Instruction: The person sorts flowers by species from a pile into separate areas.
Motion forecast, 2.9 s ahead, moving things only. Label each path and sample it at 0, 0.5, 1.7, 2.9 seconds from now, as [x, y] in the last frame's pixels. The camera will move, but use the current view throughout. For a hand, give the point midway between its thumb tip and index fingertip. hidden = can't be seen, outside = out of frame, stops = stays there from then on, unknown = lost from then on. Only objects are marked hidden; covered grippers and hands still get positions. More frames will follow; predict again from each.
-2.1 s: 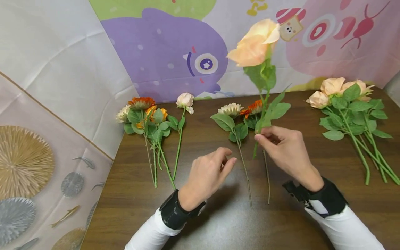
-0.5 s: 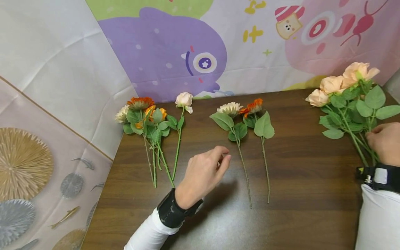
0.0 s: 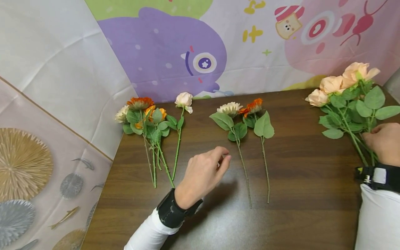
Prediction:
pale pink rose: [181, 128] [181, 128] [180, 126] [247, 87]
left hand: [225, 155] [216, 148] [178, 151] [224, 156]

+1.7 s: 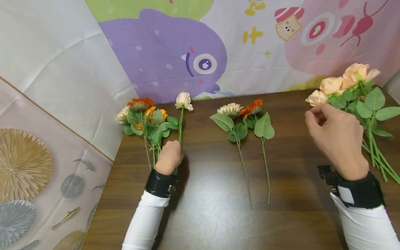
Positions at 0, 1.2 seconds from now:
pale pink rose: [181, 127] [247, 88]
left hand: [178, 152] [225, 157]
right hand: [304, 114] [236, 147]

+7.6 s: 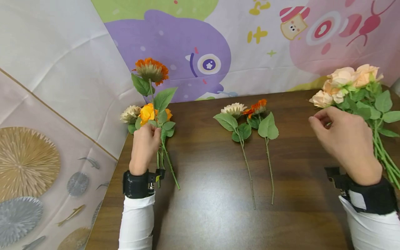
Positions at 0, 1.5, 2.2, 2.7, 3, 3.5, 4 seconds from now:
red-orange daisy: [153, 103] [232, 114] [264, 107] [260, 122] [257, 126] stops
left hand: [158, 133] [230, 150] [232, 153] [232, 154] [233, 154] [232, 154] [190, 134]
right hand: [307, 119] [235, 161] [270, 149] [267, 155] [261, 158] [257, 159] [261, 151]

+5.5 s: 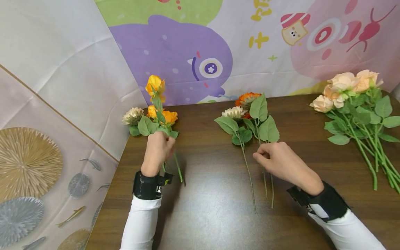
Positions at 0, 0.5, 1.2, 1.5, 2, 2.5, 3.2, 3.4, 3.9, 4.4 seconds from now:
orange rose: [161, 119] [211, 109] [252, 109] [291, 95] [312, 118] [315, 127] stops
left hand: [170, 144] [218, 151] [230, 155] [226, 153] [225, 152] [223, 151] [170, 143] [165, 147] [163, 149] [168, 145]
right hand: [252, 157] [234, 161] [248, 155] [281, 138] [311, 146] [316, 153] [305, 138] [300, 138] [295, 137] [289, 137]

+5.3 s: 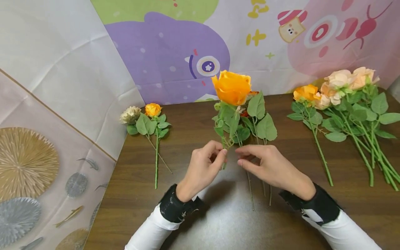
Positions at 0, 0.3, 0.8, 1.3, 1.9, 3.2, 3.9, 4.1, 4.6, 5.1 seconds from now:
short-stemmed orange rose: [231, 119] [237, 127] [241, 111] [309, 103] [312, 117] [309, 118] stops
small orange rose: [157, 138] [157, 138] [157, 138] [157, 138] [157, 138] [157, 137] [163, 127] [170, 114] [195, 95] [229, 113]
left hand: [222, 151] [230, 158] [230, 155] [229, 155] [228, 154] [157, 146] [161, 145] [168, 139] [200, 138] [230, 157]
right hand: [233, 155] [231, 157] [252, 139] [306, 118] [315, 137] [299, 125] [289, 126] [283, 128] [246, 150] [228, 166]

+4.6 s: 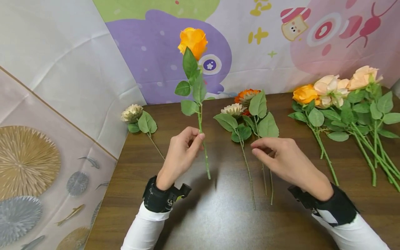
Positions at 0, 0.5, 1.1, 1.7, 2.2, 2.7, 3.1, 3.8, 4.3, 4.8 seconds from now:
small orange rose: [198, 94] [231, 112] [269, 91] [315, 107] [315, 112] [302, 117] [302, 119] [299, 124] stops
left hand: [202, 137] [232, 157] [233, 154] [233, 155] [233, 155] [233, 156] [233, 157] [231, 155] [167, 140] [159, 150]
right hand: [248, 149] [230, 165] [266, 138] [316, 139] [319, 143] [316, 145] [315, 145] unknown

